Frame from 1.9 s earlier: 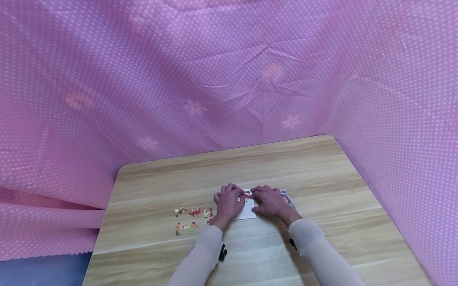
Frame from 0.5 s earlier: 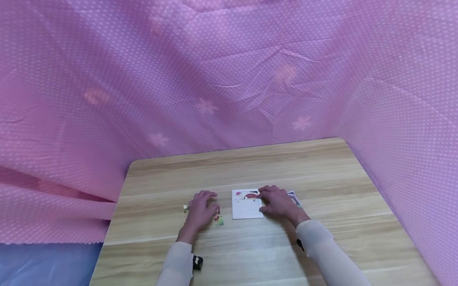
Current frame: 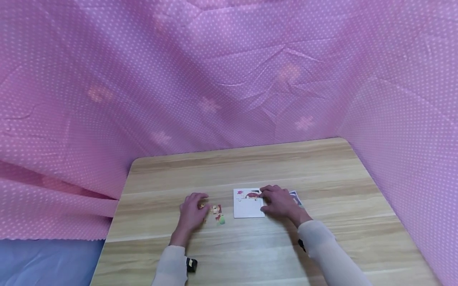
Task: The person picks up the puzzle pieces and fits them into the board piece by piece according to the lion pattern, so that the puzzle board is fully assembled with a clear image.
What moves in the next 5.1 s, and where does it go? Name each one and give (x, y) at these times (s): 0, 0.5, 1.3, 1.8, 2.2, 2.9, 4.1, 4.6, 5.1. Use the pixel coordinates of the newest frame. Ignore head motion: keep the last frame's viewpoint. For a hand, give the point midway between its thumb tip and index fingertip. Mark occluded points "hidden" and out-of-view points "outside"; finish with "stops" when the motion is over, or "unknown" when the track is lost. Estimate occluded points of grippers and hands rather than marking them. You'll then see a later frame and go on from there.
puzzle piece with green and orange pattern: (191, 207) (191, 207) (189, 207) (187, 206) (186, 203) (203, 204) (224, 202) (231, 204) (239, 203)
left hand: (206, 200) (196, 204) (184, 207) (183, 206) (183, 205) (199, 204) (220, 200) (225, 201) (233, 200)

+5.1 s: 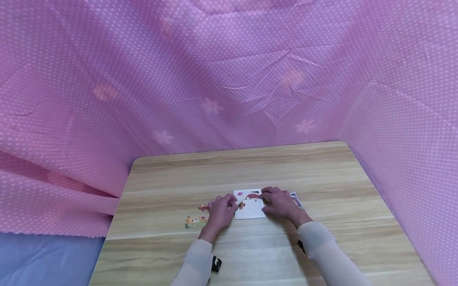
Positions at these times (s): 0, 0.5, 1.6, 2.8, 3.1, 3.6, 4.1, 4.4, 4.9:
left hand: (234, 202) (234, 207) (238, 208) (231, 205) (224, 205) (218, 206) (210, 209) (206, 210) (202, 208)

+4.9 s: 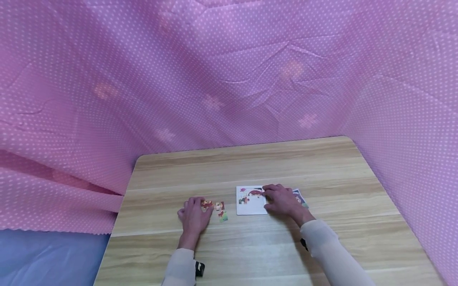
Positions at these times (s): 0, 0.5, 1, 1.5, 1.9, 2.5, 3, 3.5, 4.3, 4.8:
puzzle piece with red lion mane: (206, 205) (207, 204) (207, 205) (210, 210) (209, 211) (206, 208) (208, 208) (220, 212) (235, 218) (237, 220)
left hand: (205, 202) (205, 202) (204, 204) (206, 210) (206, 212) (204, 207) (207, 207) (217, 210) (231, 213) (232, 215)
right hand: (259, 200) (259, 198) (261, 200) (264, 203) (265, 204) (264, 203) (262, 203) (263, 206) (263, 208) (264, 209)

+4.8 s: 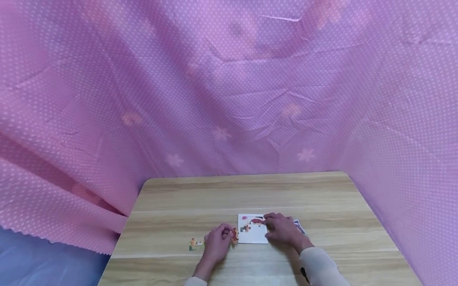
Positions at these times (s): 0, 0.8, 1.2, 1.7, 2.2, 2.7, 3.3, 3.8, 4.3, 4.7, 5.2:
puzzle piece with red lion mane: (234, 234) (238, 228) (246, 224) (250, 222) (251, 223) (251, 225) (252, 223) (253, 225) (252, 222) stops
left hand: (231, 231) (235, 224) (242, 221) (245, 219) (247, 220) (247, 223) (248, 223) (250, 225) (247, 223) (240, 222) (229, 224)

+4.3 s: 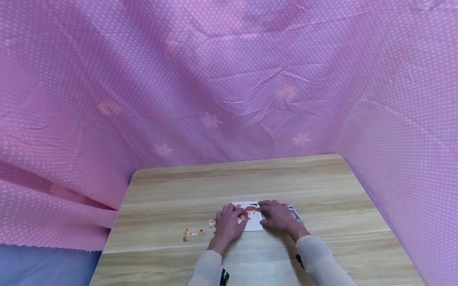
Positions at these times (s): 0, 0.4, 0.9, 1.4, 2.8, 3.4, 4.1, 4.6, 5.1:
puzzle piece with lion face: (212, 223) (212, 223) (212, 223) (212, 223) (213, 222) (214, 217) (232, 211) (240, 209) (246, 211)
left hand: (242, 215) (234, 215) (223, 217) (216, 219) (209, 221) (210, 216) (228, 210) (236, 208) (241, 209)

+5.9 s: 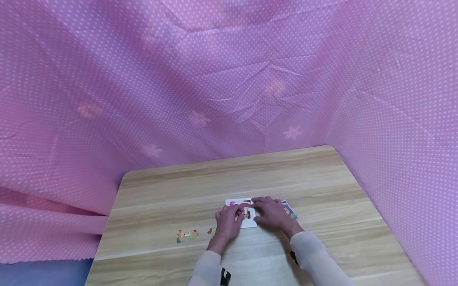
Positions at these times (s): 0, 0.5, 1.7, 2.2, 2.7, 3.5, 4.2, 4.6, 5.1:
puzzle piece with lion face: (246, 214) (252, 216) (250, 211) (249, 207) (245, 205) (248, 210) stops
left hand: (241, 213) (245, 213) (244, 209) (244, 205) (241, 203) (225, 211) (217, 225) (209, 226) (199, 226)

